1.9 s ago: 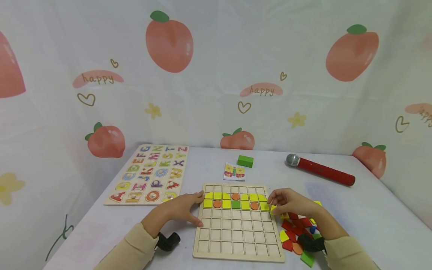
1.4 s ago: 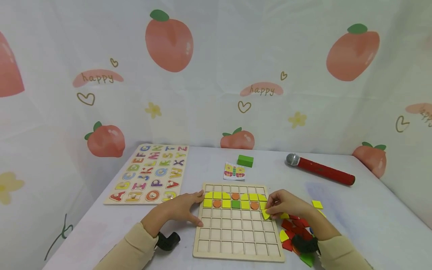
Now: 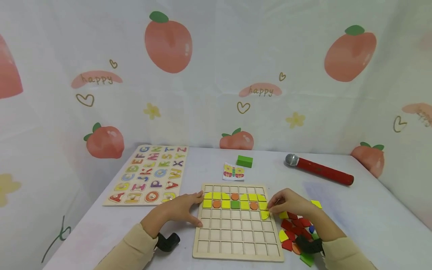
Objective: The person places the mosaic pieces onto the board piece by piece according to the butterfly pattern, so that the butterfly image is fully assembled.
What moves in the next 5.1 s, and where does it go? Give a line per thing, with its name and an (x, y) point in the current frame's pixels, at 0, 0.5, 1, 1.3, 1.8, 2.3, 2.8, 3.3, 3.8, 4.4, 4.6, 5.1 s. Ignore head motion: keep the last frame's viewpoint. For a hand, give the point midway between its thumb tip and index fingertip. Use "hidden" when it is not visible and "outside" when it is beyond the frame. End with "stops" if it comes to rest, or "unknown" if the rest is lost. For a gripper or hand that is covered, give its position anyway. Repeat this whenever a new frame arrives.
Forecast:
yellow square tile: (283, 215) (283, 214) (283, 213) (274, 206) (257, 212) stops
yellow square tile: (317, 203) (317, 203) (317, 203) (317, 203) (317, 203) (317, 203) (317, 203) (317, 203) (316, 204) (317, 204) (315, 203) (297, 199)
right hand: (266, 211) (280, 215) (280, 211) (272, 204) (256, 209) (254, 213) (259, 210) (292, 199) (314, 201) (316, 205) (315, 203) (295, 198)

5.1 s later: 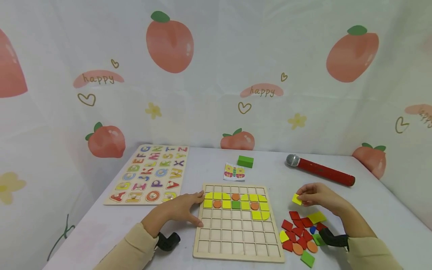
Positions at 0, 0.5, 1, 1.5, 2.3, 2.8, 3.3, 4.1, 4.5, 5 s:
yellow square tile: (298, 200) (265, 202) (247, 211) stops
green square tile: (308, 259) (308, 259) (308, 259) (308, 259) (308, 259) (308, 259) (308, 259) (307, 258) (305, 256) (304, 246)
right hand: (295, 198) (264, 200) (246, 209) (244, 213) (253, 211) (284, 224) (304, 250) (308, 259) (304, 258) (303, 245)

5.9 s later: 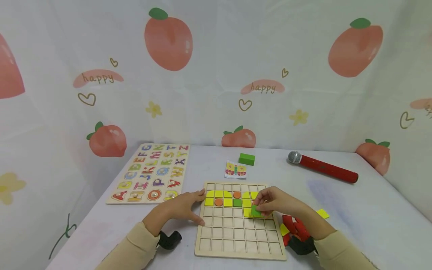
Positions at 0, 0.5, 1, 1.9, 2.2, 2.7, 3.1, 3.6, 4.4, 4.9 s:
green square tile: (257, 211) (239, 208) (238, 210) stops
right hand: (253, 209) (238, 208) (236, 209) (237, 211) (238, 211) (254, 211) (280, 220) (305, 221) (322, 213) (322, 216)

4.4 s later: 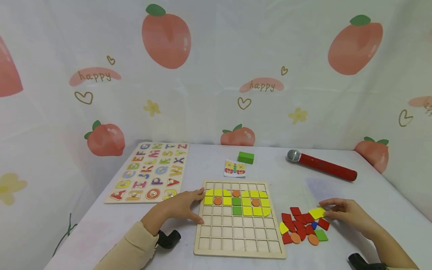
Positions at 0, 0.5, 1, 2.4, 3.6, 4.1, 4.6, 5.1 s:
yellow square tile: (321, 212) (321, 212) (320, 209) (247, 197) (228, 209) stops
right hand: (321, 211) (321, 214) (320, 208) (246, 196) (226, 208) (226, 211) (230, 210) (260, 202)

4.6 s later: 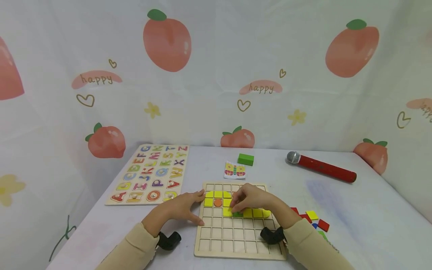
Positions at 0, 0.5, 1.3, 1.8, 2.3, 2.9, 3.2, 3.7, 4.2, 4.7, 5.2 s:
yellow square tile: (313, 215) (313, 215) (313, 215) (313, 215) (311, 213) (273, 201) (251, 198) (220, 202) (217, 211) stops
right hand: (230, 212) (260, 203) (307, 213) (311, 217) (309, 211) (271, 199) (249, 197) (219, 201) (215, 210) (216, 211) (241, 206)

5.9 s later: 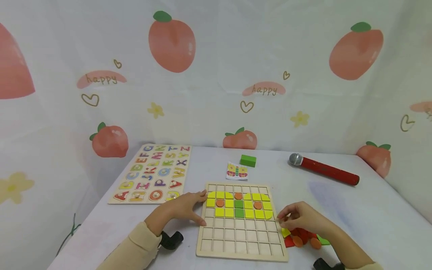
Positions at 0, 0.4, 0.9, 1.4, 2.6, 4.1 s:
yellow quarter-circle tile: (286, 232) (285, 231) (285, 232) (285, 233) (286, 233) (233, 201)
right hand: (276, 224) (283, 231) (282, 233) (283, 235) (283, 236) (229, 202)

